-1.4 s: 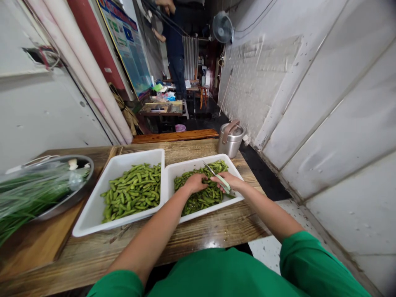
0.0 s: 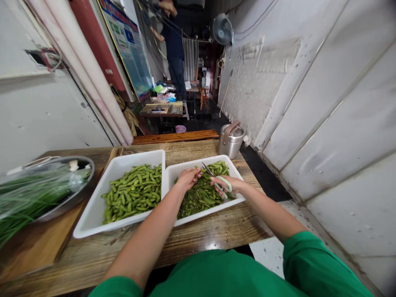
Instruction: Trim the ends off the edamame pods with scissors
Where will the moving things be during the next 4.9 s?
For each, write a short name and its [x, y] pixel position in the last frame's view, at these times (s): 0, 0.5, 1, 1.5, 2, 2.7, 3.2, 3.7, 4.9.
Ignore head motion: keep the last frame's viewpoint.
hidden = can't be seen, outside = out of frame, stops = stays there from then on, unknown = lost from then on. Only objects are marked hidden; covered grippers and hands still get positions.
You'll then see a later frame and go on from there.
green edamame pod: [199, 172] [200, 172] [199, 176] [197, 180] [201, 174] [200, 173] [203, 174] [190, 175] [199, 175]

